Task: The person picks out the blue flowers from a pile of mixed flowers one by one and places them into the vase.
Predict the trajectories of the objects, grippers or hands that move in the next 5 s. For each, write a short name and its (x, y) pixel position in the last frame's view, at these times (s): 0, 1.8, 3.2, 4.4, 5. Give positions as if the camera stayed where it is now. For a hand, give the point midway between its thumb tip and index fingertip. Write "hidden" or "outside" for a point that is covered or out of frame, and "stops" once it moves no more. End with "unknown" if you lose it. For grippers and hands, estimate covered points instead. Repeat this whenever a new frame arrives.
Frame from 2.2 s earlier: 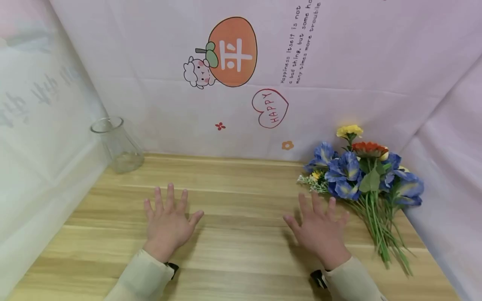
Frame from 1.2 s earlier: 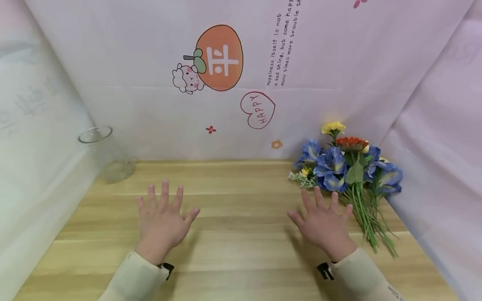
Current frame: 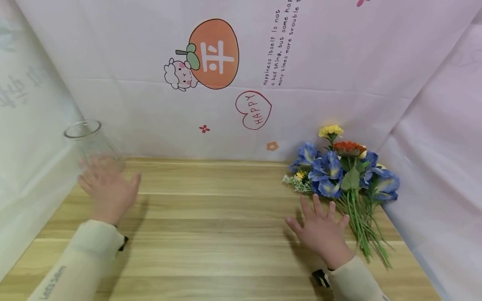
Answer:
clear glass vase: (92, 146) (115, 154) (164, 179) (200, 196) (208, 200)
left hand: (126, 161) (117, 154) (166, 174) (202, 195) (210, 199)

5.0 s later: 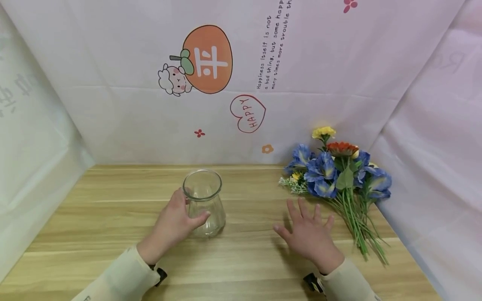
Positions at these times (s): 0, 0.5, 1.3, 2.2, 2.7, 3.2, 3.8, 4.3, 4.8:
clear glass vase: (205, 203) (212, 204) (216, 204) stops
orange flower with broad leaves: (345, 178) (345, 178) (345, 178) (345, 178) (345, 178) (345, 178) (342, 177) (341, 172) (363, 145)
left hand: (206, 203) (211, 206) (215, 206) (198, 219) (204, 208) (216, 196) (221, 201) stops

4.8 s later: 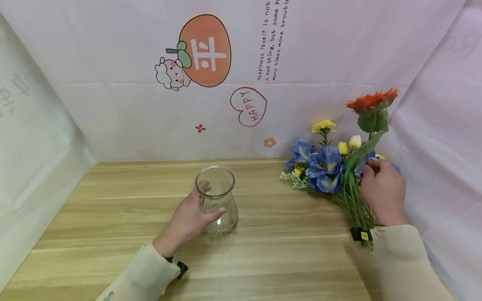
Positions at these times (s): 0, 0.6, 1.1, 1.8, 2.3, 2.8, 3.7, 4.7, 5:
orange flower with broad leaves: (369, 138) (312, 155) (267, 173) (260, 192) (254, 203) (248, 207) stops
cream tulip: (352, 159) (352, 159) (352, 159) (352, 159) (352, 159) (352, 159) (352, 159) (351, 173) (352, 172)
right hand: (372, 164) (316, 179) (275, 199) (269, 213) (261, 222) (272, 216) (349, 203) (354, 205) (356, 199)

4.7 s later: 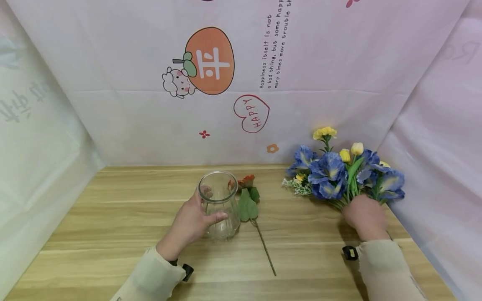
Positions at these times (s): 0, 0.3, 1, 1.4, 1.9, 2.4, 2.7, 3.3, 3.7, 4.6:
cream tulip: (352, 176) (353, 175) (348, 170) (312, 180) (274, 192) (251, 211) (245, 219) (242, 220) (245, 223) (245, 223)
right hand: (357, 211) (358, 205) (343, 185) (311, 194) (281, 213) (262, 229) (255, 237) (253, 237) (268, 225) (350, 203)

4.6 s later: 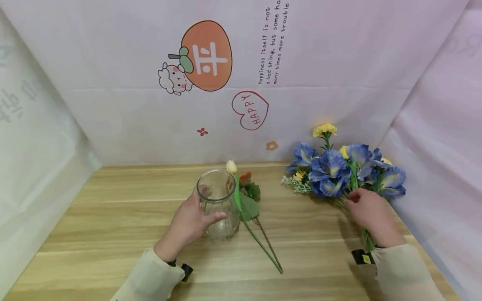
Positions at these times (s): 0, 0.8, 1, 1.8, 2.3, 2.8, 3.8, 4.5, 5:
yellow tulip: (355, 183) (357, 188) (358, 187) (366, 174) (331, 166) (273, 194) (248, 215) stops
right hand: (351, 201) (367, 216) (368, 215) (367, 197) (329, 186) (277, 210) (262, 222) (338, 184) unknown

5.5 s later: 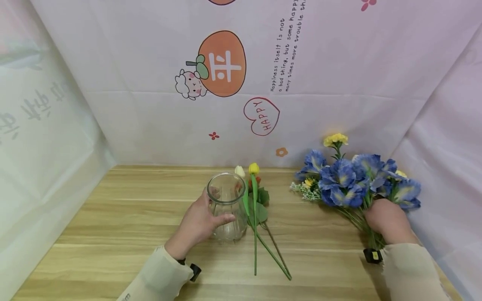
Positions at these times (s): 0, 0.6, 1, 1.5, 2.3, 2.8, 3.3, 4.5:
blue iris: (372, 168) (373, 164) (368, 159) (334, 153) (277, 146) (246, 159) (225, 157) (192, 100)
left hand: (231, 202) (231, 202) (231, 202) (231, 203) (223, 239) (251, 219) (244, 216) (217, 156)

